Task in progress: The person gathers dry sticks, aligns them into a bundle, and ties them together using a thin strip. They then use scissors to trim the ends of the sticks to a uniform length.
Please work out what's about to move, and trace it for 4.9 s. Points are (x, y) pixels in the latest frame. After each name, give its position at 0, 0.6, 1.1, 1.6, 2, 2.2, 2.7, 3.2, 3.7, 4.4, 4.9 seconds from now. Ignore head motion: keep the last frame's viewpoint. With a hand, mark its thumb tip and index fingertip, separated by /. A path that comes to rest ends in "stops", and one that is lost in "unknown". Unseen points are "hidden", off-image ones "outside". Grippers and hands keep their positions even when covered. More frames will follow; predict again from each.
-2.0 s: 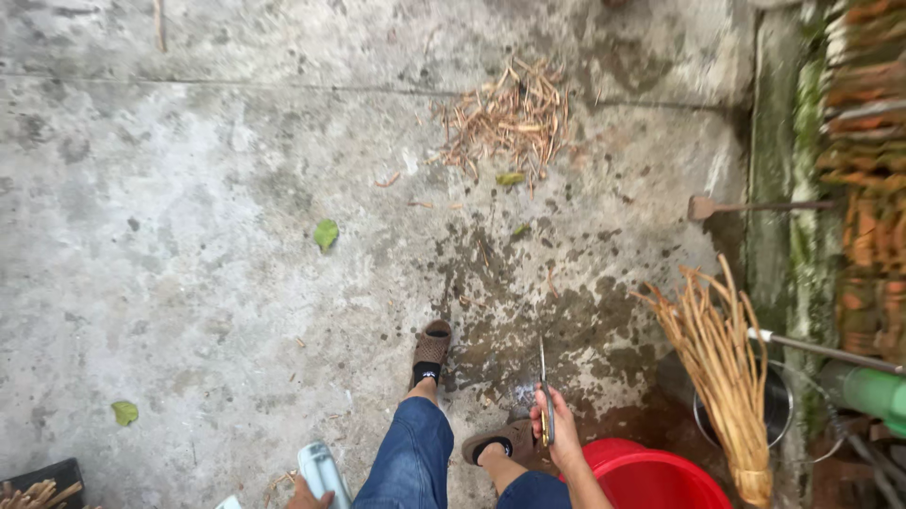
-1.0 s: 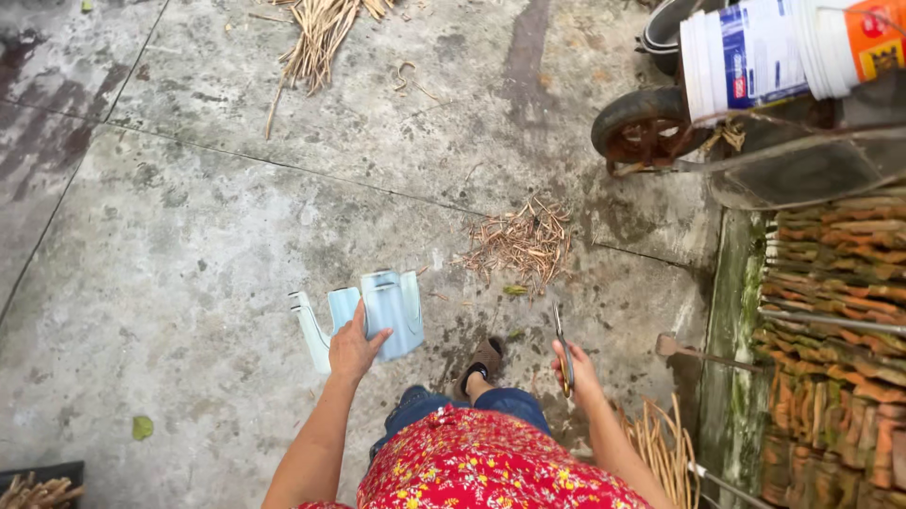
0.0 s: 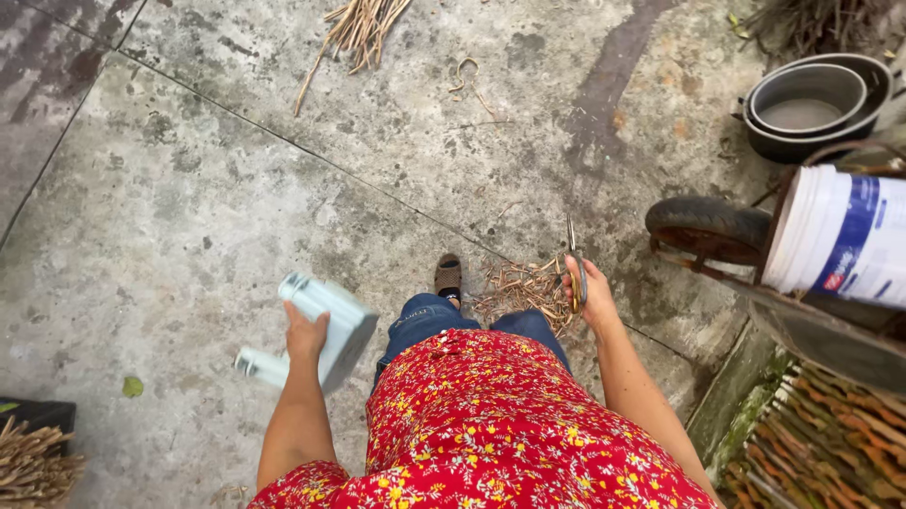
light blue plastic stool: (320, 336) (372, 239) (443, 184) (465, 131) (511, 97) (566, 84) (605, 67) (616, 63) (621, 83) (594, 34) (578, 39)
metal scissors: (575, 266) (610, 130) outside outside outside outside outside outside outside outside outside
left hand: (329, 313)/(280, 298) (377, 220)/(328, 211) (447, 166)/(400, 165) (464, 109)/(417, 119) (505, 80)/(459, 102) (554, 52)/(509, 83) (592, 1)/(552, 48) outside/(562, 23) (573, 19)/(554, 43) (505, 90)/(498, 102) (457, 82)/(451, 92)
right hand: (569, 261)/(567, 266) (604, 125)/(598, 133) outside/(614, 1) outside outside outside outside outside outside outside outside

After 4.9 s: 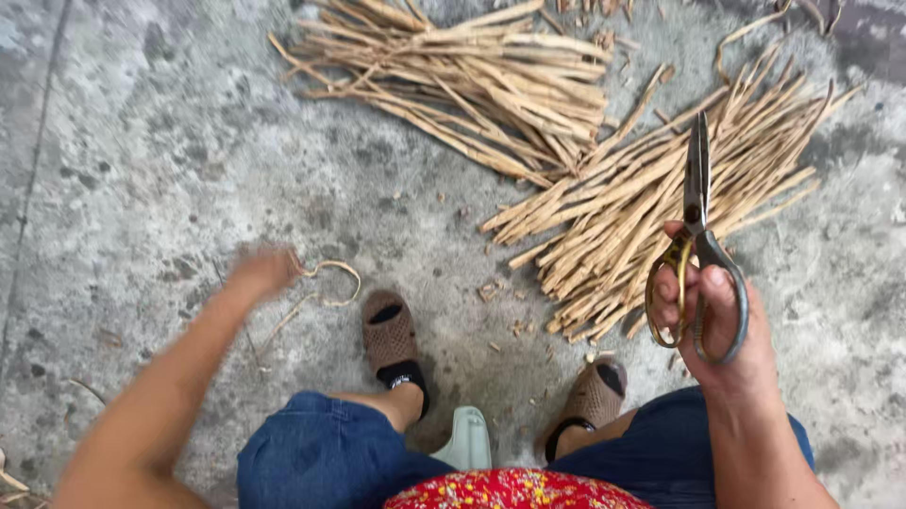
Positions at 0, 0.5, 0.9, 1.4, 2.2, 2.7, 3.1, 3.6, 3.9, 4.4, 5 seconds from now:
metal scissors: (697, 240) (688, 254) (770, 304) (769, 333) (731, 386) (747, 396) (613, 401) (507, 314) stops
slim bundle of pale dry sticks: (460, 85) (448, 74) (444, 77) (443, 109) (443, 157) (385, 104) (294, 199) (236, 165) (290, 164) (430, 116) (350, 144)
left hand: (301, 261)/(290, 251) (405, 21)/(411, 5) (395, 13)/(402, 12) unknown
right hand: (714, 275)/(670, 234) (717, 289)/(668, 258) (787, 349)/(743, 315) (772, 381)/(748, 343) (729, 438)/(703, 368) (727, 435)/(715, 366) (610, 385)/(614, 349) (461, 267)/(490, 193) (355, 225)/(335, 105) (393, 152)/(408, 117) (343, 199)/(352, 102)

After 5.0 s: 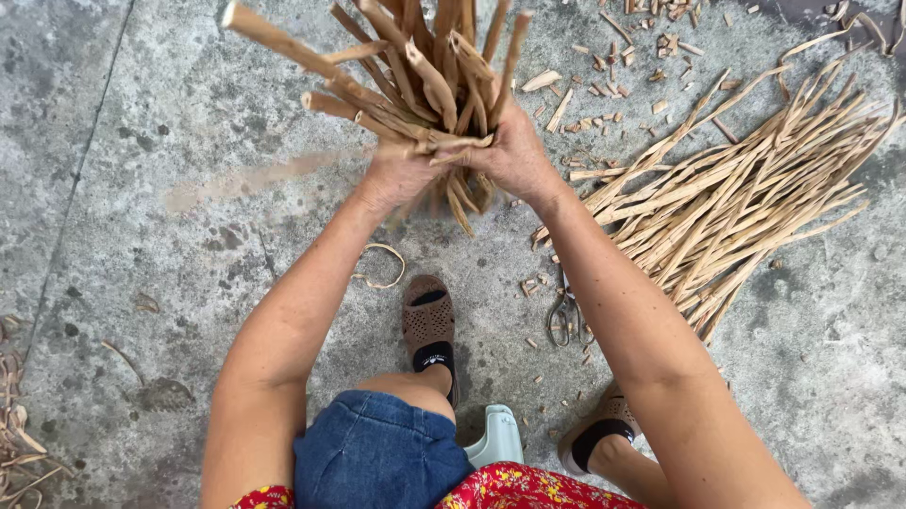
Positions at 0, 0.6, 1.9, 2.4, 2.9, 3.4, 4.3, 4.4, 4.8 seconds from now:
slim bundle of pale dry sticks: (439, 113) (445, 126) (287, 141) (273, 170) (275, 172) (288, 192) (320, 164) stops
single dry stick: hidden hidden (444, 174) (533, 189) (676, 56) (332, 165) hidden hidden hidden
left hand: (472, 149)/(464, 123) (465, 167)/(464, 138) (282, 119)/(286, 114) (266, 151)/(269, 149) (272, 153)/(276, 152) (287, 171)/(291, 171) (349, 152)/(263, 151) (346, 157)/(264, 150) (343, 161)/(266, 153)
right hand: (434, 164)/(452, 69) (430, 186)/(443, 108) (521, 191)/(520, 173) (620, 206)/(616, 206) (627, 123)/(629, 113) (432, 206)/(421, 194) (446, 219)/(426, 208) (463, 203)/(445, 189) (467, 210)/(472, 205)

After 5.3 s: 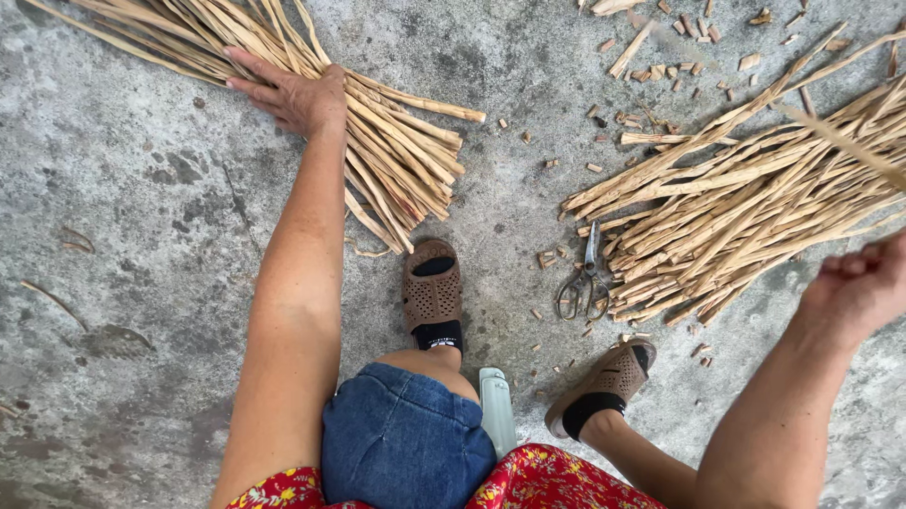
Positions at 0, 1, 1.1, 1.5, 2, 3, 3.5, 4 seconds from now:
slim bundle of pale dry sticks: (309, 82) (309, 100) (315, 104) (330, 110) (357, 111) (292, 41) (300, 46) (300, 46)
large bundle of dry sticks: (743, 198) (743, 198) (743, 198) (743, 198) (743, 198) (743, 198) (703, 210) (734, 205)
single dry stick: (852, 148) (373, 103) (400, 109) hidden hidden hidden hidden hidden
left hand: (330, 74)/(226, 56) (260, 81)/(217, 106) (278, 82)/(229, 109) (330, 96)/(264, 119) (290, 140)/(272, 138) (383, 161)/(274, 141) (571, 180)/(560, 129) (750, 222)/(722, 147)
right hand: (895, 232)/(879, 251) (433, 131)/(432, 132) (454, 138)/(450, 128) (450, 159)/(435, 120) (470, 164)/(460, 121) (675, 219)/(688, 201) (763, 259)/(759, 260) (757, 224)/(749, 213)

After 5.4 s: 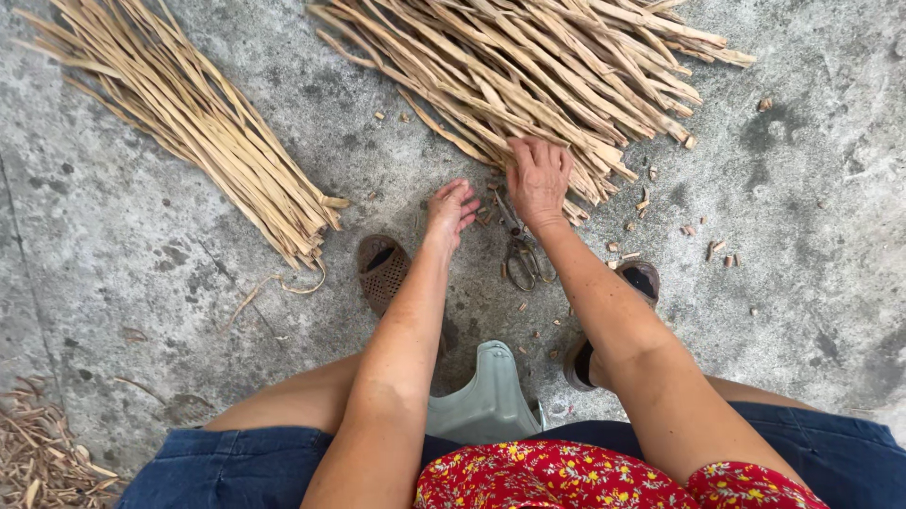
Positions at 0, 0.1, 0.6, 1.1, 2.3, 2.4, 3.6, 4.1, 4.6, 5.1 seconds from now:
metal scissors: (518, 243) (518, 243) (516, 243) (525, 245) (543, 160) (548, 158) (527, 117) (567, 194) (629, 253) (586, 250)
large bundle of dry sticks: (531, 64) (529, 69) (486, 177) stops
pair of long dry sticks: hidden hidden hidden hidden hidden hidden (498, 116) (375, 192) (350, 253) (333, 275)
left hand: (465, 182)/(463, 179) (464, 183)/(463, 180) (458, 197)/(456, 191) (447, 218)/(447, 208) (317, 260)/(303, 219) (318, 272)/(304, 230) (376, 209)/(366, 165) (498, 234)/(480, 184) (414, 224)/(430, 193) (379, 241)/(409, 215)
right hand: (510, 168)/(513, 139) (506, 175)/(509, 154) (510, 272)/(527, 244) (535, 268)/(550, 249) (545, 187)/(561, 186) (546, 185)/(562, 183) (539, 145)/(550, 128) (564, 236)/(560, 215) (592, 282)/(605, 221) (554, 292)/(582, 239)

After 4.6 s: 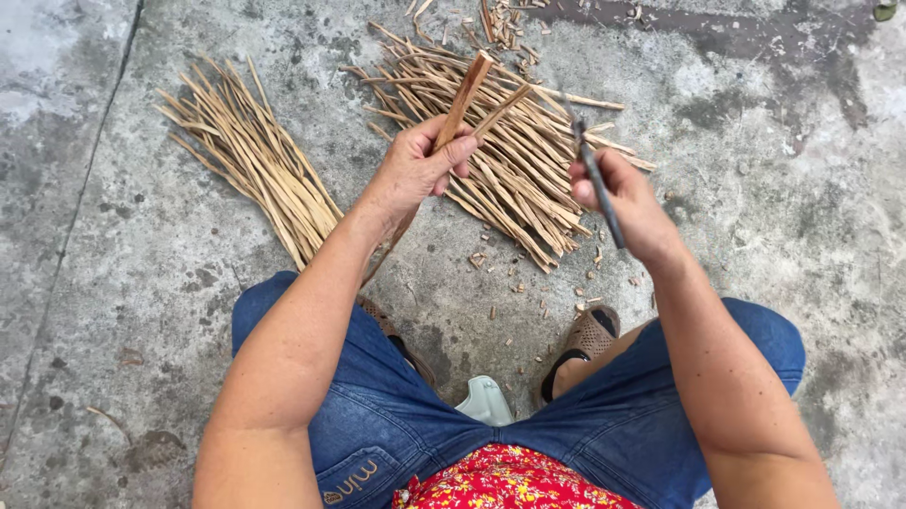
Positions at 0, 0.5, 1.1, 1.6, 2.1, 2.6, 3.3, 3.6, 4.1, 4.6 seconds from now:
metal scissors: (587, 158) (565, 167) (548, 166) (574, 144) (595, 120) (561, 165) (519, 187) (516, 186) (509, 182) (513, 193)
pair of long dry sticks: (428, 170) (422, 171) (422, 178) (427, 190) (377, 119) (243, 110) (240, 113) (243, 113) (242, 126) (273, 176)
left hand: (474, 141)/(478, 138) (459, 139)/(470, 140) (464, 151)/(479, 169) (476, 171)/(484, 183) (349, 61)/(373, 56) (17, 106)/(31, 84) (24, 113)/(36, 87) (26, 114)/(37, 88) (35, 107)/(53, 86) (276, 112)/(274, 120)
right hand: (570, 181)/(573, 173) (548, 205)/(561, 187) (539, 203)/(558, 208) (553, 185)/(568, 188) (584, 140)/(573, 156) (557, 180)/(540, 201) (531, 198)/(508, 223) (529, 197)/(503, 224) (516, 190)/(505, 225) (519, 199)/(507, 232)

